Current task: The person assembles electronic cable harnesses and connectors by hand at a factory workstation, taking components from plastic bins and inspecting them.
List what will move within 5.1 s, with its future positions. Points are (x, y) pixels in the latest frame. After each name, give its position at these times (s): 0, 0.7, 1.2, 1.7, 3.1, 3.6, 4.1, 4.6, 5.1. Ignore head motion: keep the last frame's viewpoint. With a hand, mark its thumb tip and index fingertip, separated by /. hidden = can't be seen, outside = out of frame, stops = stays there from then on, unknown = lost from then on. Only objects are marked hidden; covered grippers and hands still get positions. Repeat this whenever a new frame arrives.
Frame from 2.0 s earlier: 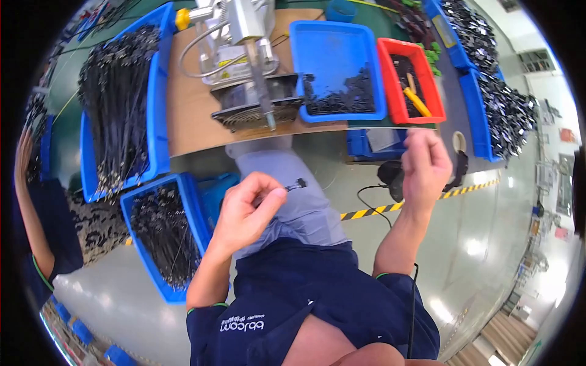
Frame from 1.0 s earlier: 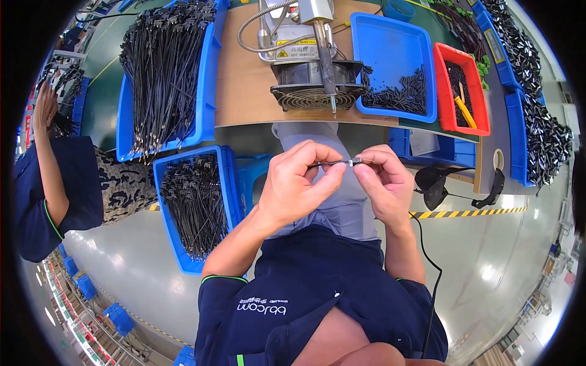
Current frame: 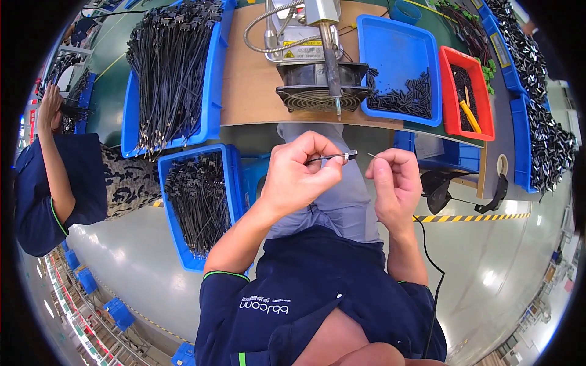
black cable with connector: (330, 157) (325, 146) (326, 131) (324, 122) (299, 146) (189, 192) hidden hidden hidden
left hand: (335, 161)/(329, 159) (329, 153)/(323, 145) (328, 137)/(322, 128) (325, 129)/(319, 119) (304, 151)/(298, 146) (189, 195)/(185, 194) (152, 93)/(148, 93) (162, 44)/(156, 49) (108, 27)/(108, 29)
right hand: (369, 168)/(374, 157) (346, 157)/(354, 154) (348, 143)/(356, 142) (345, 135)/(353, 135) (338, 163)/(343, 161) (316, 175)/(317, 173) (321, 178)/(321, 176) (405, 125)/(404, 120) (402, 94)/(409, 91)

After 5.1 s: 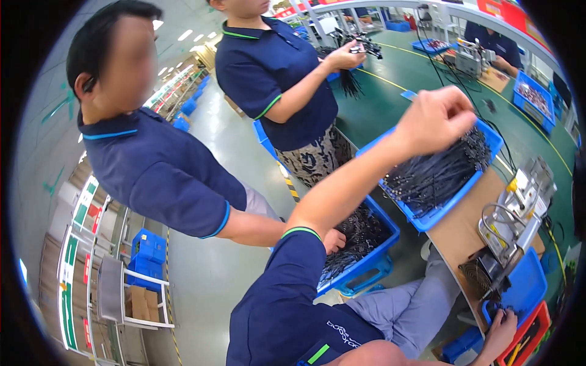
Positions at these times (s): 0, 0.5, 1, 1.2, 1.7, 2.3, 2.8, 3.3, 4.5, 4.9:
black cable with connector: (458, 114) (432, 301) (445, 332) (445, 333) (445, 328) (446, 329) (450, 322) (456, 316) (452, 310) (456, 303)
left hand: (468, 120)/(463, 116) (434, 315)/(441, 308) (432, 332)/(436, 327) (438, 332)/(437, 329) (437, 327)/(438, 325) (441, 332)/(444, 328) (447, 322)/(446, 321) (452, 318)/(459, 310) (453, 315)/(453, 312) (456, 308)/(456, 302)
right hand: (501, 312)/(505, 313) (505, 318)/(508, 315) (460, 339)/(466, 332) (456, 341)/(460, 333) (453, 336)/(458, 327) (448, 338)/(455, 333) (509, 355)/(517, 352) (453, 331)/(462, 325) (459, 330)/(468, 323) (457, 320)/(464, 323)

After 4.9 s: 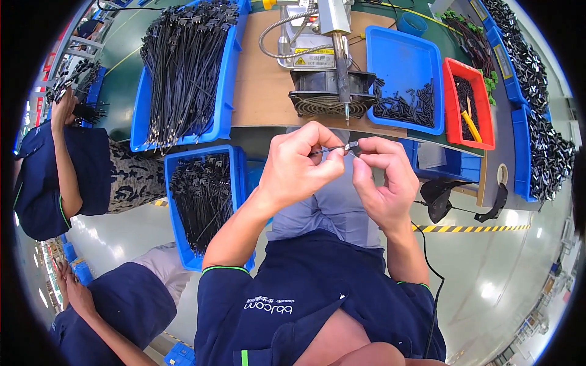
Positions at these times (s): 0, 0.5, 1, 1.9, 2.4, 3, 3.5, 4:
black cable with connector: (330, 150) (331, 141) (331, 128) (331, 127) (327, 135) (212, 184) hidden hidden
left hand: (335, 154)/(329, 149) (337, 147)/(330, 140) (336, 135)/(327, 127) (336, 133)/(328, 126) (330, 140)/(324, 134) (214, 183)/(210, 182) (160, 122)/(158, 116) (187, 43)/(180, 45)
right hand: (354, 162)/(363, 159) (352, 151)/(363, 151) (352, 139)/(363, 140) (351, 139)/(362, 140) (348, 150)/(358, 150) (347, 168)/(351, 167) (340, 170)/(341, 168) (360, 173)/(363, 172)

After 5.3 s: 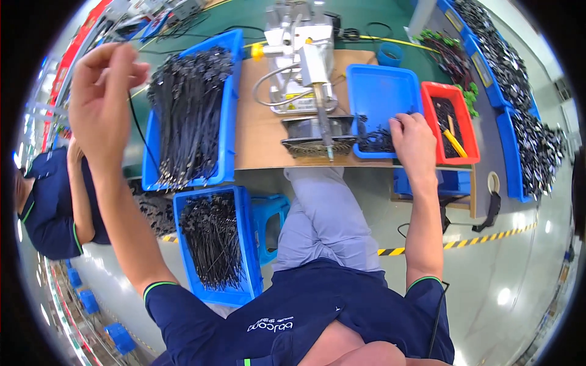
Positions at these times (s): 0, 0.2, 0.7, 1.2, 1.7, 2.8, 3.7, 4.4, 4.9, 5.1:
black cable with connector: (135, 114) (200, 167) (302, 217) (315, 209) (323, 207) (329, 203) (333, 212) (333, 215) (340, 203) (336, 201)
left hand: (127, 55)/(126, 50) (217, 156)/(214, 147) (301, 225)/(305, 218) (312, 217)/(312, 213) (324, 214)/(323, 209) (328, 210)/(328, 206) (334, 217)/(331, 215) (325, 215)/(324, 216) (334, 209)/(333, 202) (335, 209)/(336, 195)
right hand: (395, 122)/(399, 119) (394, 120)/(397, 118) (399, 119)/(404, 119) (361, 188)/(361, 182) (342, 205)/(339, 198) (345, 202)/(344, 196) (345, 215)/(344, 207) (385, 196)/(389, 183) (358, 214)/(357, 204) (352, 210)/(353, 201)

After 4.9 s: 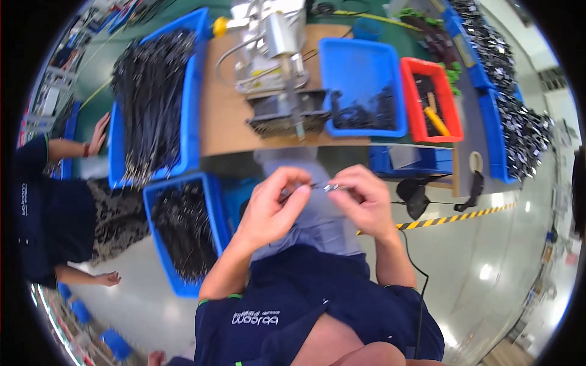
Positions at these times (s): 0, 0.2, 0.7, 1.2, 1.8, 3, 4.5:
black cable with connector: (309, 186) (306, 184) (302, 186) (299, 189) (285, 177) (284, 150) (288, 158)
left hand: (304, 193)/(303, 185) (305, 193)/(304, 178) (308, 191)/(303, 184) (305, 193)/(301, 190) (288, 180)/(286, 177) (285, 157)/(281, 150) (292, 165)/(284, 158)
right hand: (330, 196)/(329, 186) (323, 193)/(324, 183) (321, 192)/(322, 180) (317, 193)/(318, 180) (320, 181)/(325, 175) (308, 159)/(317, 159) (309, 170)/(317, 169)

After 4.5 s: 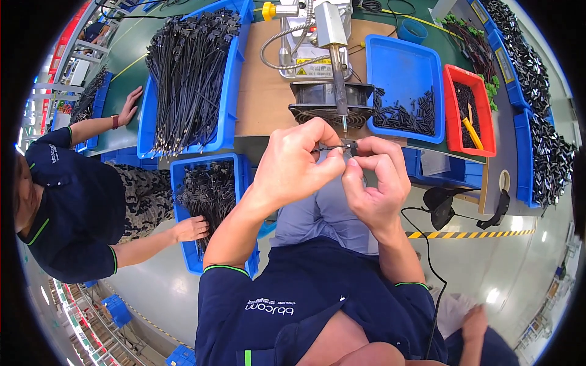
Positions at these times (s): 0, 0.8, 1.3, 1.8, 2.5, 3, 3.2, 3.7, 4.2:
black cable with connector: (331, 147) (209, 203) hidden hidden hidden hidden hidden hidden hidden
black cable with connector: hidden hidden hidden hidden (143, 71) (300, 220) (337, 201) (344, 194) (346, 188)
thin solder wire: hidden hidden hidden hidden (413, 101) (416, 106) (382, 156) (359, 182) (363, 183)
left hand: (335, 155)/(327, 147) (210, 201)/(206, 201) (173, 157)/(170, 154) (210, 60)/(204, 56) (152, 85)/(143, 78) (300, 229)/(300, 214) (328, 211)/(327, 204) (339, 200)/(338, 195) (344, 195)/(344, 185)
right hand: (351, 163)/(360, 164) (339, 186)/(341, 185) (344, 181)/(346, 179) (378, 179)/(377, 176) (418, 105)/(419, 103) (417, 113)/(417, 112) (388, 166)/(391, 157) (360, 192)/(360, 183) (357, 192)/(357, 184)

